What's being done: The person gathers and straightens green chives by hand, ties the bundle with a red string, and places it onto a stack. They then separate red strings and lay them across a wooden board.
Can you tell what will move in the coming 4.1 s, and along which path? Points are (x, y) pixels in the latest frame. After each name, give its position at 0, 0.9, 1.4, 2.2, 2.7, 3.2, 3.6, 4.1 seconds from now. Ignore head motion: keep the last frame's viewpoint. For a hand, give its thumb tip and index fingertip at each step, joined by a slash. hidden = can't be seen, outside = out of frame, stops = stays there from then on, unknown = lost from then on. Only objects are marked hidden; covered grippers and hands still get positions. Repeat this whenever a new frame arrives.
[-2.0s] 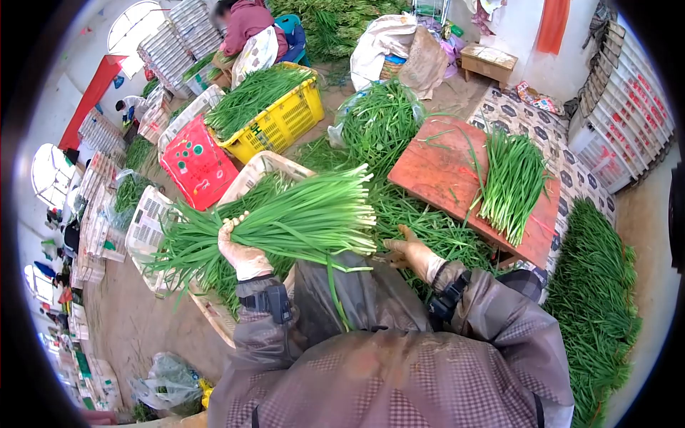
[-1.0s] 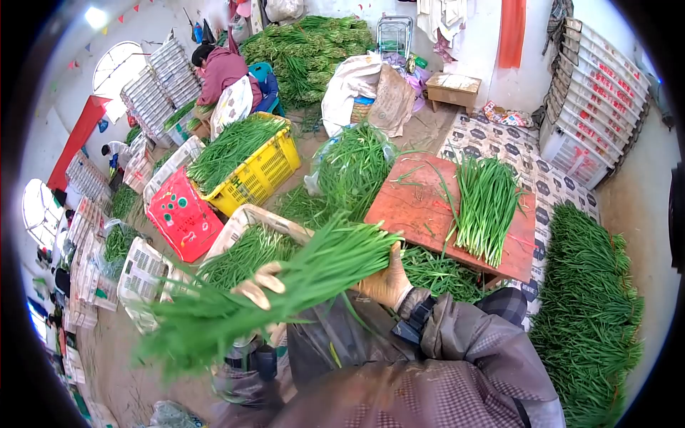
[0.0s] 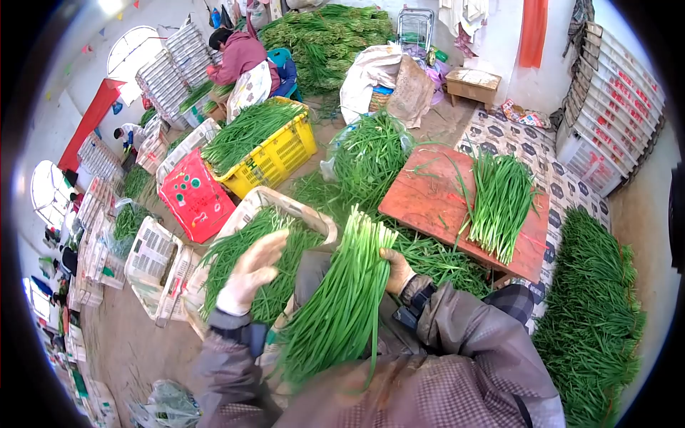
long bunch of green chives: (340, 300) (353, 291) (355, 289) (353, 293) (354, 293) (357, 295) (360, 296) (361, 305)
left hand: (276, 274)/(284, 238) (348, 275)/(358, 249) (348, 251)/(349, 248) (347, 253)/(351, 247) (343, 256)/(356, 252) (348, 254)/(357, 254) (354, 258)/(366, 262) (361, 294)/(364, 293)
right hand: (383, 250)/(357, 246) (375, 246)/(355, 228) (369, 247)/(359, 230) (363, 250)/(358, 233) (365, 252)/(355, 227) (369, 247)/(354, 230) (373, 245)/(357, 229) (373, 244)/(363, 231)

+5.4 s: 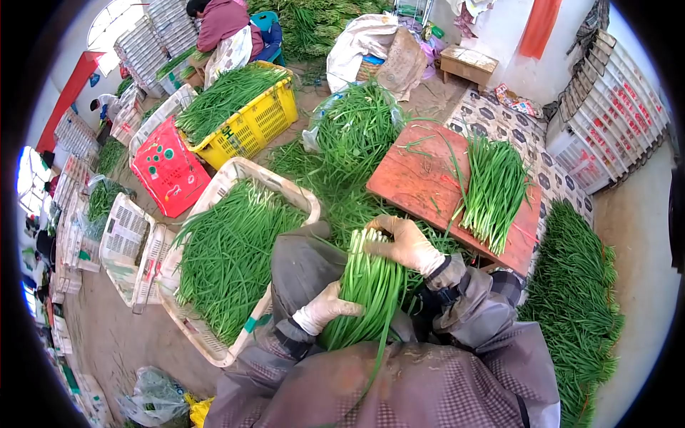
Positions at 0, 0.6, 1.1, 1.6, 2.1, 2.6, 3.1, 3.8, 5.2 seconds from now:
left hand: (365, 311)/(375, 287) (372, 313)/(380, 287) (365, 308)/(376, 286) (366, 305)/(376, 284) (364, 308)/(373, 282) (365, 308)/(373, 281) (364, 307)/(373, 280) (360, 306)/(368, 278) (345, 288)/(350, 248)
right hand: (368, 247)/(370, 232) (392, 216)/(400, 215) (404, 205)/(406, 206) (377, 260)/(376, 248) (429, 201)/(437, 202) (393, 241)/(392, 221) (384, 247)/(385, 246) (409, 272)/(392, 251) (366, 234)/(363, 228)

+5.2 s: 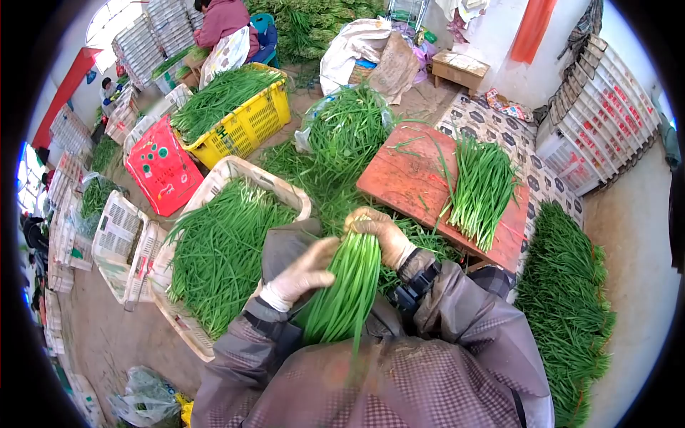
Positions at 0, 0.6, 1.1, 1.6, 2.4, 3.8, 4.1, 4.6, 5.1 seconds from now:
long bunch of green chives: (347, 289) (342, 293) (341, 285) (340, 287) (387, 85) (363, 122) (364, 132) (389, 139) (363, 62)
left hand: (334, 276)/(338, 239) (351, 265)/(345, 246) (343, 244)/(339, 243) (348, 253)/(343, 240) (329, 246)/(341, 245) (271, 231)/(284, 245) (283, 215)/(293, 219) (377, 230)/(379, 224) (305, 200)/(372, 232)
right hand: (354, 225)/(351, 219) (344, 205)/(339, 210) (348, 192)/(339, 212) (339, 214)/(339, 213) (476, 0)/outside (471, 23)/(472, 18) (482, 23)/(482, 16) (487, 32)/(481, 16) (325, 180)/(316, 167)

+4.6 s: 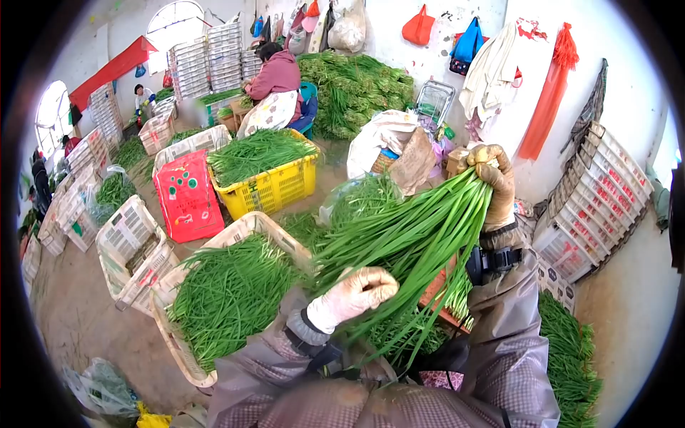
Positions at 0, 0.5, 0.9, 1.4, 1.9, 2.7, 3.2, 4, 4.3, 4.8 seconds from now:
long bunch of green chives: (412, 235) (410, 191) (364, 260) (358, 252) (355, 257) (371, 253) (390, 258) (424, 180) (424, 210) (437, 209)
left hand: (393, 294)/(394, 291) (350, 266)/(388, 296) (349, 293)/(378, 315) (343, 308)/(366, 314) (352, 302)/(369, 301) (373, 315)/(377, 303) (391, 316)/(387, 286) (445, 237)/(442, 216) (441, 247)/(436, 228) (441, 241)/(441, 223)
right hand: (483, 171)/(483, 157) (376, 255)/(374, 246) (334, 358)/(335, 346) (350, 338)/(345, 335) (385, 277)/(374, 284) (371, 279)/(368, 264) (385, 287)/(383, 269) (439, 238)/(457, 191) (427, 245)/(437, 220) (434, 226)/(433, 215)

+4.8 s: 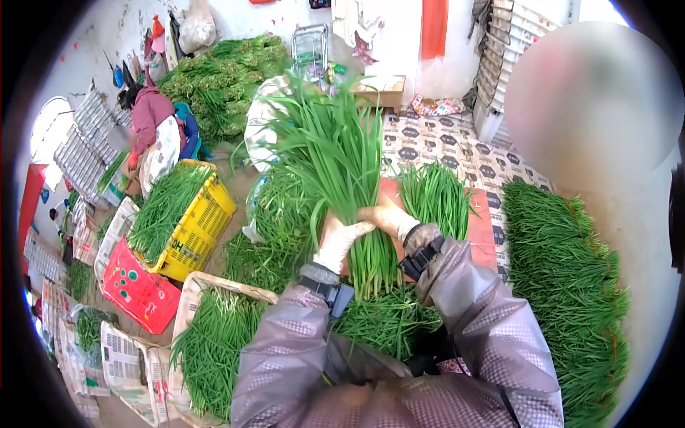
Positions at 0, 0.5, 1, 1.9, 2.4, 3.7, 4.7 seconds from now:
long bunch of green chives: (348, 187) (332, 238) (398, 226) (428, 245) (415, 258) (411, 268) (450, 253)
left hand: (373, 226)/(363, 200) (367, 259)/(360, 243) (407, 302)/(367, 251) (438, 299)/(408, 244) (431, 244)/(444, 213) (376, 179)/(369, 168) (344, 310)/(345, 316)
right hand: (354, 212)/(348, 196) (332, 279)/(353, 215) (373, 273)/(368, 254) (408, 268)/(398, 249) (393, 283)/(389, 263) (394, 298)/(384, 276) (466, 227)/(447, 205)

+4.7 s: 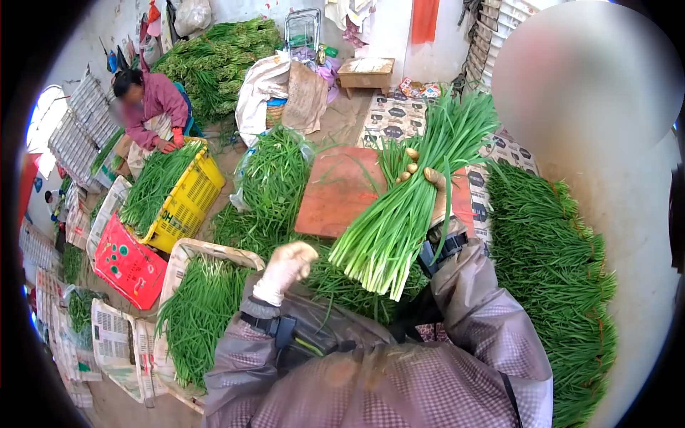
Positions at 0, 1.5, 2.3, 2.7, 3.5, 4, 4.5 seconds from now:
long bunch of green chives: (414, 197) (426, 171) (421, 172) (421, 177) (413, 174) stops
bunch of trimmed green chives: (394, 166) (394, 166) (410, 178) (418, 180) (412, 177) stops
red string: (460, 212) (460, 212) (460, 212) (460, 212) (429, 209) (434, 206) (434, 205)
left hand: (313, 252)/(315, 259) (362, 203)/(363, 207) (422, 221)/(389, 194) (422, 221)/(389, 195) (420, 221)/(383, 190) stops
right hand: (427, 170)/(411, 153) (426, 158)/(411, 152) (423, 152)/(420, 158) (467, 188)/(470, 191) (418, 217)/(416, 219) (445, 212)/(443, 208) (442, 212)/(444, 211)

